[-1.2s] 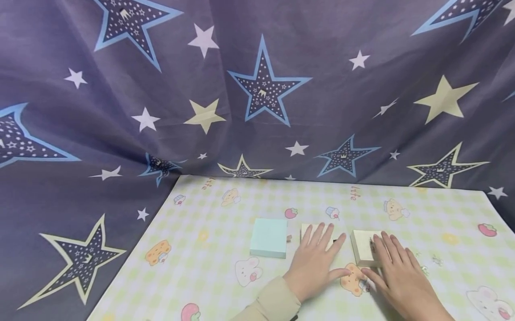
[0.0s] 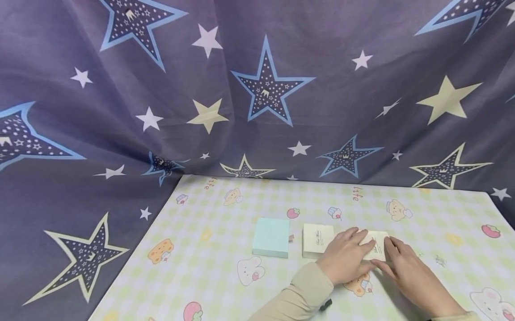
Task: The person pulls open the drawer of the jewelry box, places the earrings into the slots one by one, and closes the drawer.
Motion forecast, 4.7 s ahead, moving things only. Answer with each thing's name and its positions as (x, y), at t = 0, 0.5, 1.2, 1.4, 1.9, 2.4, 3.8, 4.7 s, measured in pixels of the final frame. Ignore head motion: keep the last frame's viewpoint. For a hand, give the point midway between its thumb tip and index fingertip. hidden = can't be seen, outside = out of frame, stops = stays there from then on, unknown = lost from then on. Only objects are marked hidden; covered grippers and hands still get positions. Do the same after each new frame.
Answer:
cream jewelry box with drawer: (373, 247) (373, 247) (373, 254) (373, 257) (373, 264) (368, 272) (342, 283) (342, 283)
left hand: (367, 252) (368, 251) (367, 259) (366, 261) (365, 271) (357, 281) (329, 288) (329, 288)
right hand: (369, 248) (370, 248) (370, 257) (369, 259) (368, 270) (363, 278) (341, 289) (351, 286)

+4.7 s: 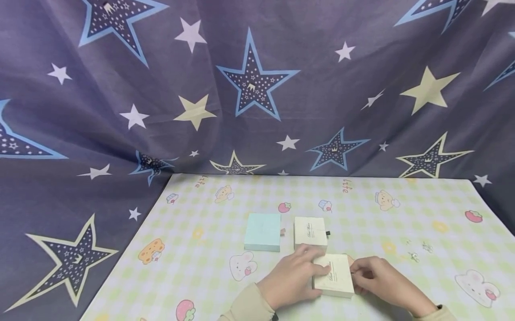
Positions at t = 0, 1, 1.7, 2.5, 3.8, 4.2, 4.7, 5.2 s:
right hand: (341, 276) (344, 276) (360, 277) (372, 277) (410, 249) (409, 256) (410, 256) (415, 253)

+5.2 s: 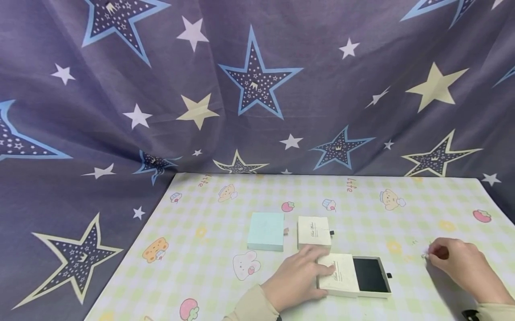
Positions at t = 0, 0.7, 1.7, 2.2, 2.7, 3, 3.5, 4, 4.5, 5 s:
small silver earring: (425, 255) (425, 252) (415, 247) (401, 251) (391, 257) (384, 261) (374, 270) (370, 271) (369, 274) (369, 276)
right hand: (421, 254) (418, 252) (405, 249) (393, 251) (382, 256) (374, 261) (367, 271) (362, 276) stops

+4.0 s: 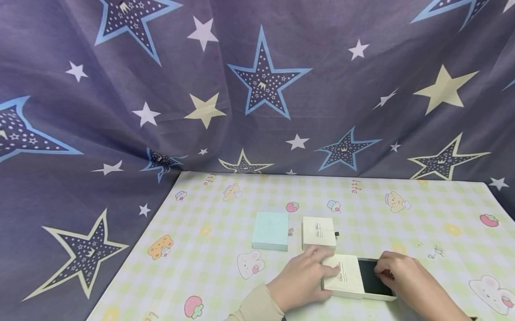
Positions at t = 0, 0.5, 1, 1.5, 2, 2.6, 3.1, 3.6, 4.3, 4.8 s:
small silver earring: (431, 256) (431, 256) (431, 256) hidden hidden hidden (422, 260) (419, 259) (398, 262) (383, 263)
right hand: (367, 277) (366, 281) (366, 281) (374, 263) (402, 255) (412, 259) (418, 263) (412, 260) (391, 263) (373, 263)

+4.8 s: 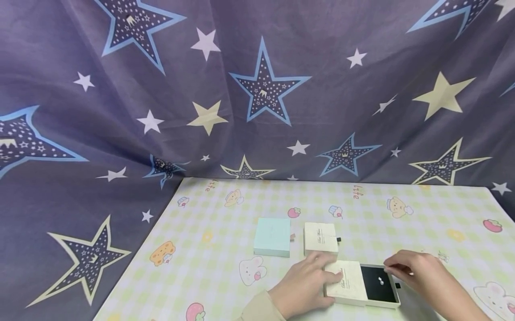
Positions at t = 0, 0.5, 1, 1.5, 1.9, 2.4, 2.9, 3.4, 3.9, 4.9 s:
small silver earring: (385, 268) (369, 275) (365, 277) stops
right hand: (376, 268) (361, 276) (356, 280) (352, 279) (352, 276) (367, 264) (379, 268) (383, 274) (388, 282) (385, 283)

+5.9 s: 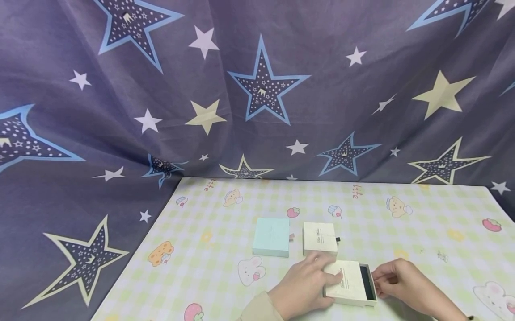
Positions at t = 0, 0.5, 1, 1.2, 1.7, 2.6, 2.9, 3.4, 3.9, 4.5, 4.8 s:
cream jewelry box with drawer: (346, 282) (345, 281) (345, 281) (345, 281) (344, 280) (375, 258) (377, 250) (377, 249) stops
left hand: (332, 286) (332, 286) (332, 286) (332, 286) (332, 287) (359, 265) (361, 256) (361, 254) (357, 249) (319, 236) (313, 236)
right hand: (365, 283) (355, 281) (354, 272) (351, 269) (343, 280) (373, 258) (376, 251) (374, 247) (359, 238) (330, 234) (321, 235)

